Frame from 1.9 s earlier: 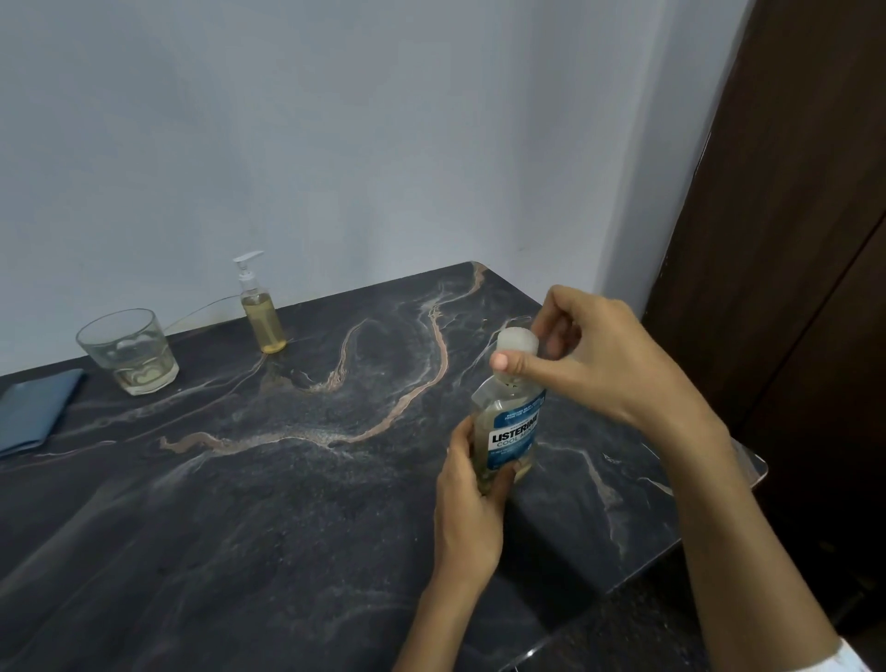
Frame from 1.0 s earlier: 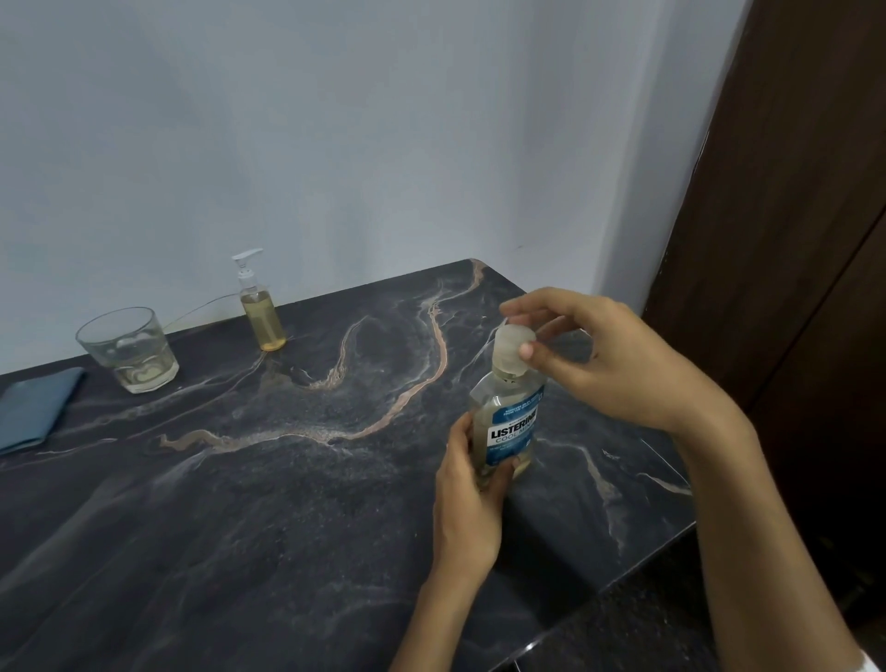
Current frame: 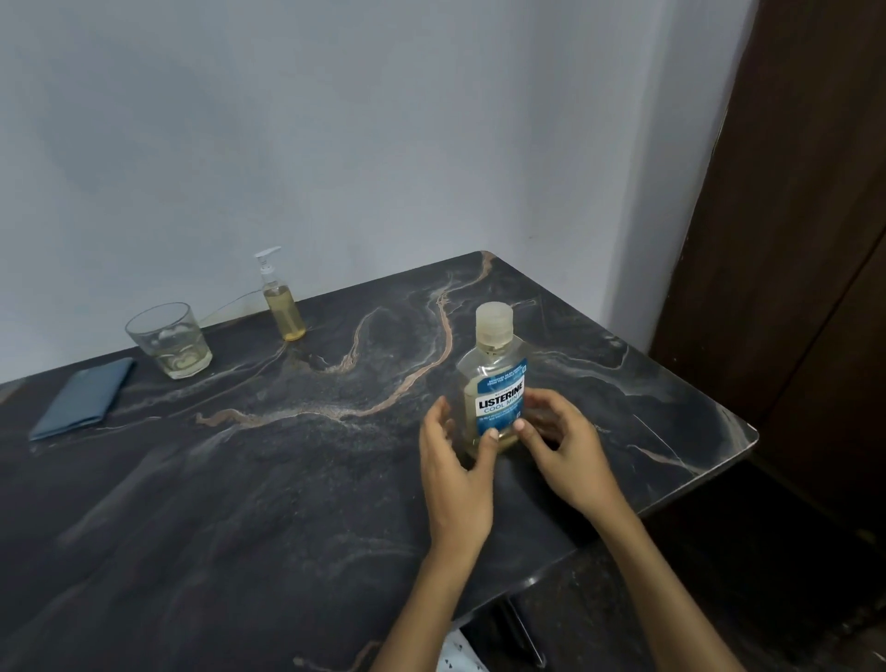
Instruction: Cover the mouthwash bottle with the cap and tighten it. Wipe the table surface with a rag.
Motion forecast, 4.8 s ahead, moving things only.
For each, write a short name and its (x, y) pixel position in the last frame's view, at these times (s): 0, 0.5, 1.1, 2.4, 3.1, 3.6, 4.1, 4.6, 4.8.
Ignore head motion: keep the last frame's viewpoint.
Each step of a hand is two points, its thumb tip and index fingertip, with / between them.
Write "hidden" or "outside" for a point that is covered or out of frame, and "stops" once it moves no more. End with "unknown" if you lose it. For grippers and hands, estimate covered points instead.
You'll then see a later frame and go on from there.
Listerine mouthwash bottle: (496, 391) (493, 391) (494, 393) (370, 259) (372, 268) stops
translucent white bottle cap: (494, 323) (493, 323) (493, 325) (362, 210) (361, 223) stops
left hand: (493, 433)/(448, 396) (491, 466)/(474, 420) (492, 466)/(471, 416) (377, 307)/(352, 271) (383, 313)/(352, 281) (350, 326)/(306, 290) (179, 458)/(86, 413) (6, 530)/outside outside
right hand: (514, 423)/(514, 393) (528, 427)/(522, 392) (522, 431)/(521, 386) (398, 303)/(391, 262) (396, 314)/(393, 271) (401, 328)/(420, 272) (387, 398)/(395, 326) (202, 451)/(206, 368) (135, 458)/(133, 385)

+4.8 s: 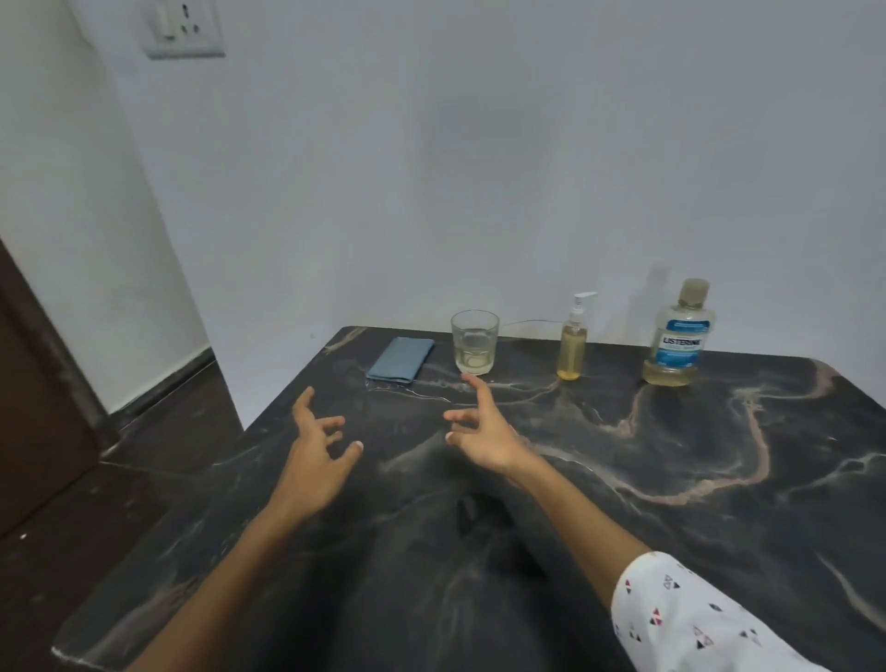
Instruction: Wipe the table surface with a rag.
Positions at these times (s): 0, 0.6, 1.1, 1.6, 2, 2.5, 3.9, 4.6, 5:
folded blue rag: (401, 359) (402, 358) (403, 361) (393, 425) (385, 539) (379, 553) (247, 547) (141, 585) (268, 504)
left hand: (361, 440)/(312, 384) (389, 369)/(373, 352) (390, 373)/(376, 363) (392, 440)/(375, 449) (385, 569)/(367, 566) outside/(371, 619) (178, 642)/(175, 604) outside/(32, 662) (105, 658)/(65, 636)
right hand: (446, 436)/(460, 375) (404, 381)/(400, 359) (401, 369)/(401, 370) (401, 447)/(407, 450) (407, 578)/(408, 571) (352, 591)/(360, 533) (281, 521)/(239, 513) (108, 642)/(106, 581) (250, 530)/(249, 496)

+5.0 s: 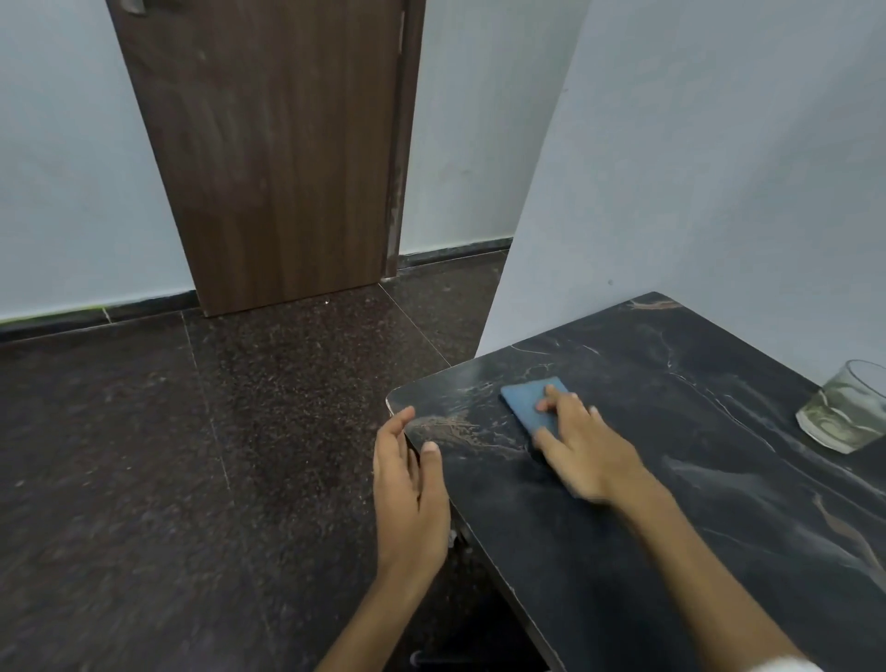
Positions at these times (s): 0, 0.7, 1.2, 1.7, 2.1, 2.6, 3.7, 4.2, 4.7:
folded blue rag: (541, 412) (586, 409) (522, 465) (535, 376) (562, 414) (527, 409) (735, 555) outside (736, 523)
left hand: (430, 441)/(421, 407) (491, 414)/(477, 378) (529, 438)/(489, 368) (539, 447)/(499, 373) (548, 457)/(513, 381) (555, 467)/(508, 379) (631, 495)/(588, 420) (641, 515)/(595, 436) (600, 464)/(580, 422)
right hand: (533, 424)/(537, 395) (574, 414)/(577, 381) (527, 498)/(510, 442) (510, 372)/(509, 345) (555, 425)/(546, 389) (496, 413)/(486, 377) (716, 536)/(745, 494) outside/(686, 578) (657, 469)/(695, 444)

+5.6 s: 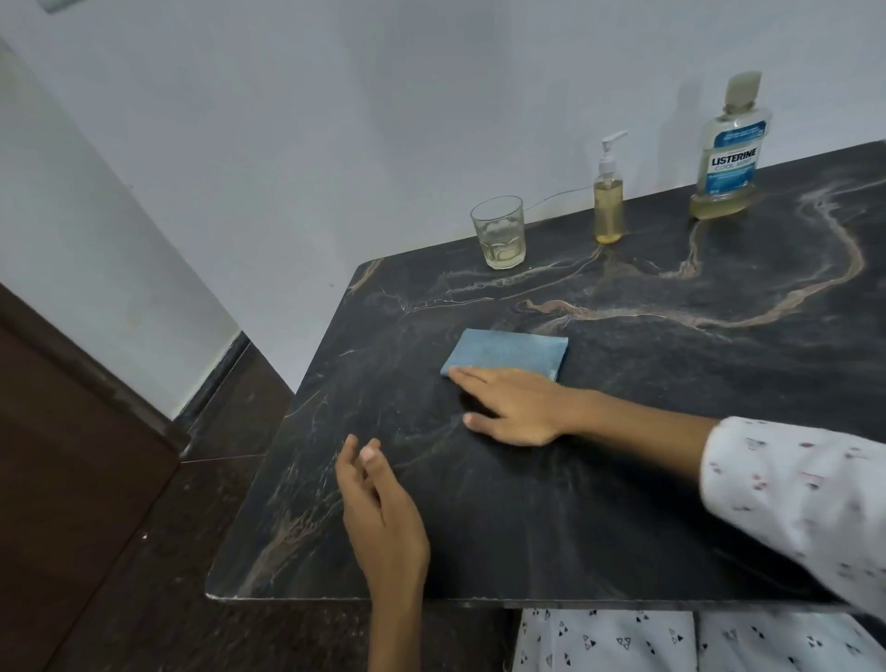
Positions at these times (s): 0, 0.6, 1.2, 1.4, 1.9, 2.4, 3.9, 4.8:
folded blue rag: (505, 360) (455, 439) (460, 343) (439, 413) (634, 350) (610, 536) outside (876, 316)
left hand: (366, 447)/(353, 425) (367, 448)/(357, 427) (367, 463)/(356, 435) (365, 460)/(356, 437) (388, 454)/(376, 433) (456, 446)/(441, 422) (693, 385)/(682, 371) (771, 355)/(769, 341)
right hand: (459, 414)/(448, 365) (465, 451)/(446, 434) (463, 361)/(451, 342) (443, 434)/(407, 413) (679, 366)/(614, 338) (656, 556)/(549, 542) outside/(863, 299) (874, 328)/(811, 298)

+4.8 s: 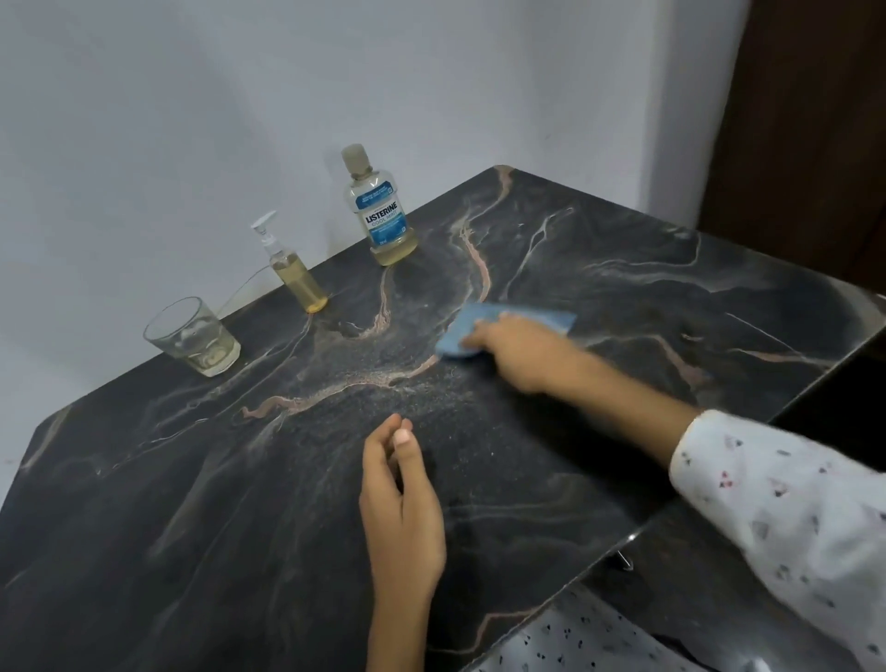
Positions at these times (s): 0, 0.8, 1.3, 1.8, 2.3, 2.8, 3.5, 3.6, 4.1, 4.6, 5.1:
folded blue rag: (498, 331) (555, 330) (496, 578) (677, 289) (762, 349) (671, 376) (655, 274) (549, 305) (520, 387) (391, 345) (318, 526)
left hand: (400, 430)/(405, 409) (305, 460)/(317, 436) (325, 456)/(339, 436) (493, 400)/(500, 385) (529, 386)/(533, 369) (530, 364)/(526, 348) (463, 371)/(468, 357) (447, 375)/(450, 362) (319, 420)/(328, 406) (224, 486)/(237, 466) (89, 590)/(115, 565)
right hand: (499, 343)/(459, 328) (560, 347)/(512, 328) (586, 585)/(488, 618) (691, 305)/(641, 287) (825, 386)/(729, 336) (726, 422)/(630, 370) (629, 299)/(620, 265) (528, 322)/(523, 290) (582, 398)/(502, 380) (382, 367)/(375, 341) (337, 554)/(286, 511)

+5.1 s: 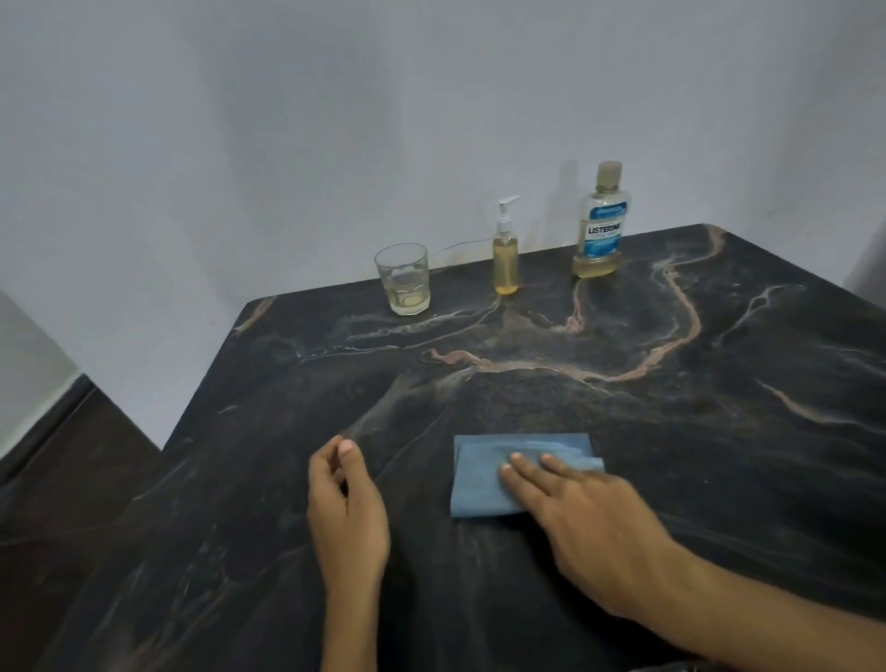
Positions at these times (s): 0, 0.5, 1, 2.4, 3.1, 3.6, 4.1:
folded blue rag: (521, 472) (501, 435) (355, 474) (278, 338) (280, 318) (304, 354) (274, 311)
left hand: (342, 437)/(347, 428) (337, 437)/(341, 425) (228, 450)/(233, 437) (221, 418)/(190, 410) (272, 374)/(234, 363) (266, 366)/(227, 350) (275, 372)/(251, 352)
right hand: (534, 504)/(491, 448) (482, 440)/(436, 398) (320, 510)/(282, 467) (232, 349)/(247, 325) (248, 322)/(253, 306) (281, 374)/(270, 345) (249, 315)/(245, 302)

